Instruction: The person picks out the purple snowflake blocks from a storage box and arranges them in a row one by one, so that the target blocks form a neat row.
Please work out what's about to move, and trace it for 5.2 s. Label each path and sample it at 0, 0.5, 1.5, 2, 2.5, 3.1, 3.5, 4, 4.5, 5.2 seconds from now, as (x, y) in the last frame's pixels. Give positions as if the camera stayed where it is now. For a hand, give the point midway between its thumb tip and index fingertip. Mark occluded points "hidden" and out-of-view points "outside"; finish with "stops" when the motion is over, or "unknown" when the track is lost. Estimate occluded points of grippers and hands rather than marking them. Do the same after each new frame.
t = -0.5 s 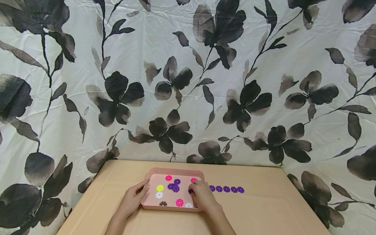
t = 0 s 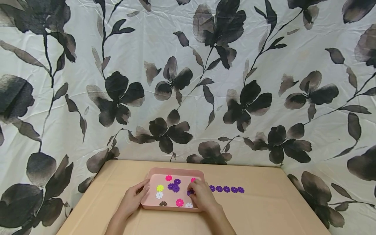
purple snowflake block: (190, 193) (193, 189) (226, 175) (239, 178) (247, 187) (249, 189) stops
right hand: (187, 194) (190, 192) (226, 176) (240, 180) (248, 187) (249, 190) (249, 191) (247, 187) (225, 173) (201, 175)

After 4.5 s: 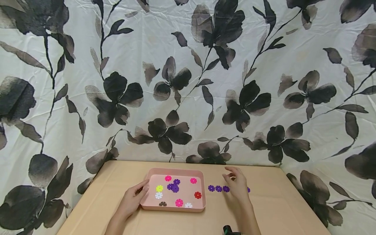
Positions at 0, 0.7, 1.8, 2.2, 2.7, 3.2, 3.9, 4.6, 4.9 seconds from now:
purple snowflake block: (176, 190) (176, 190) (176, 190) (176, 189) (177, 194) (178, 195) (182, 188) (197, 181) (207, 178)
right hand: (224, 172) (200, 175) (173, 189) (172, 192) (175, 195) (176, 197) (180, 190) (195, 182) (206, 179)

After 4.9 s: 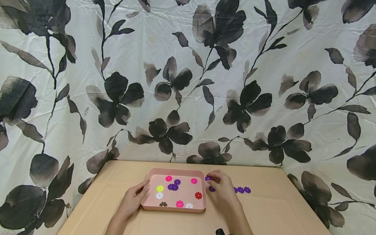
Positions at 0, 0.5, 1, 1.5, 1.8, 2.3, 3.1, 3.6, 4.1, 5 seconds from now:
purple snowflake block: (208, 178) (225, 176) (242, 179) (251, 183) (253, 186) (255, 189) stops
right hand: (207, 179) (224, 177) (243, 179) (252, 185) (254, 187) (256, 189) (257, 190) (250, 182) (224, 173) (195, 177)

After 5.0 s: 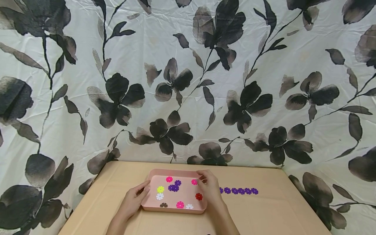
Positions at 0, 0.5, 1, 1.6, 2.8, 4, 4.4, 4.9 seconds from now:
purple snowflake block: (176, 189) (176, 189) (176, 189) (176, 192) (178, 195) (225, 180) (249, 179) (259, 184)
right hand: (195, 177) (180, 183) (175, 188) (174, 194) (175, 198) (224, 181) (249, 181) (259, 186)

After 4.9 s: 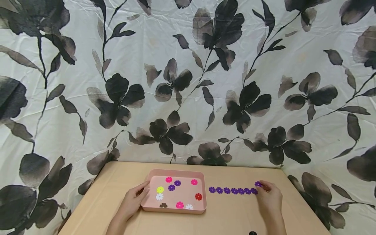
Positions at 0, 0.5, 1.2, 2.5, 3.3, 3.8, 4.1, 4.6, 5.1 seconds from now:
right hand: (259, 185) (261, 188) (263, 189) (254, 181) (223, 176) (205, 176) (193, 176) (174, 182) (170, 187)

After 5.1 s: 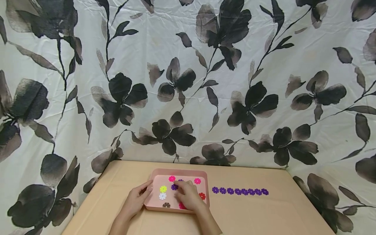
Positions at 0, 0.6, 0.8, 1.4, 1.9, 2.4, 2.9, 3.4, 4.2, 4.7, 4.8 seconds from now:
purple snowflake block: (175, 187) (180, 190) (180, 191) (179, 195) (176, 198) (190, 188) (210, 179) (239, 178) (266, 186) (273, 193) (273, 193)
right hand: (173, 189) (176, 192) (177, 192) (175, 197) (172, 200) (187, 190) (208, 181) (238, 179) (268, 188) (276, 195) (276, 195)

